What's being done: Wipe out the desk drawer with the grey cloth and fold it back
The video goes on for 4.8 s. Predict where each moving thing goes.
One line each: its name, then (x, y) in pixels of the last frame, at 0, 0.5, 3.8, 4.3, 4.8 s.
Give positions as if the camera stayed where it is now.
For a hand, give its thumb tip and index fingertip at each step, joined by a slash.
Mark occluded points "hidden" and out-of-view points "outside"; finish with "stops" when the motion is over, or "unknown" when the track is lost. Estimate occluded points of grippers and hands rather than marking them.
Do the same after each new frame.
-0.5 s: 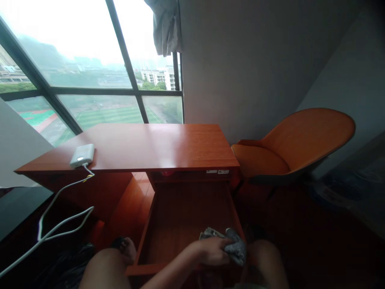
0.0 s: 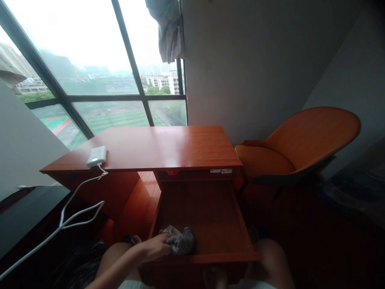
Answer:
grey cloth: (179, 240) (224, 237) (179, 202) (182, 205) (211, 208)
left hand: (170, 254)/(181, 251) (225, 256)/(233, 248) (180, 221)/(187, 201) (184, 225)/(193, 204) (220, 232)/(225, 209)
right hand: (215, 252)/(214, 247) (249, 236)/(246, 235) unknown

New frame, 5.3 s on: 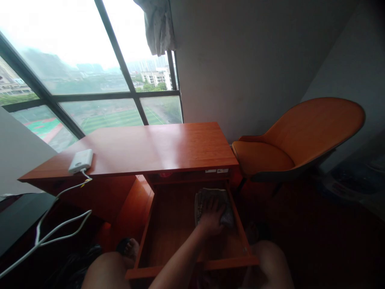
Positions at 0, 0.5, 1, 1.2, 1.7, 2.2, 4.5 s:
grey cloth: (213, 207) (183, 195) (184, 192) (198, 193) (201, 203) (174, 209) (170, 191)
left hand: (225, 228)/(225, 205) (190, 202)/(191, 186) (193, 197)/(193, 183) (209, 201)/(208, 185) (206, 223)/(213, 203) (178, 231)/(185, 208) (176, 189)/(177, 177)
right hand: (263, 239)/(263, 237) (258, 222)/(255, 222) (246, 228)/(244, 228) (235, 241)/(234, 240) (254, 240)/(251, 240) (266, 249)/(267, 243) (245, 243)/(242, 242)

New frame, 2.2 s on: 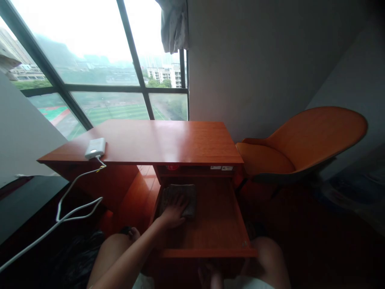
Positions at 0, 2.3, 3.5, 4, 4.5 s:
grey cloth: (179, 201) (176, 184) (185, 240) (228, 242) (177, 241)
left hand: (182, 221)/(189, 200) (182, 182)/(183, 171) (177, 253)/(187, 246) (238, 261)/(237, 243) (170, 257)/(180, 241)
right hand: (265, 242)/(266, 237) (245, 237)/(242, 236) (222, 252)/(220, 248) (262, 227)/(258, 228) (226, 246)/(223, 243)

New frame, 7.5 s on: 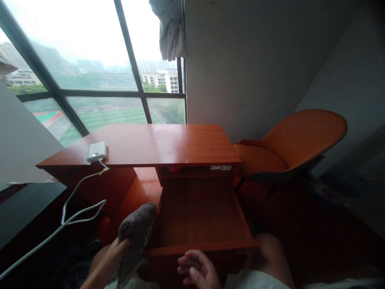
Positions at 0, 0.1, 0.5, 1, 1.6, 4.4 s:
grey cloth: hidden hidden (222, 215) (264, 201) (242, 216) (245, 223)
right hand: (193, 265)/(188, 249) (195, 260)/(190, 242) (236, 216)/(224, 213) (267, 197)/(264, 195) (244, 217)/(246, 208) (242, 227)/(240, 215)

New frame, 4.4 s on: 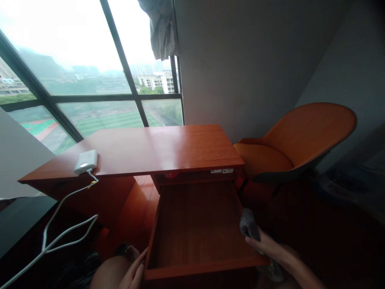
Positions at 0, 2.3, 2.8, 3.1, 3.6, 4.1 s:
grey cloth: (253, 233) (264, 245) (252, 232) (226, 235) (162, 241) (191, 241)
wooden desk drawer: (202, 230) (203, 221) (202, 218) stops
left hand: (144, 263)/(148, 251) (155, 241)/(155, 230) (156, 234)/(156, 223) (156, 234)/(155, 223) (137, 236)/(151, 233) (148, 240)/(152, 230)
right hand: (249, 238)/(246, 223) (268, 237)/(267, 236) (251, 252)/(252, 226) (211, 253)/(214, 223) (140, 269)/(144, 231) (184, 253)/(177, 230)

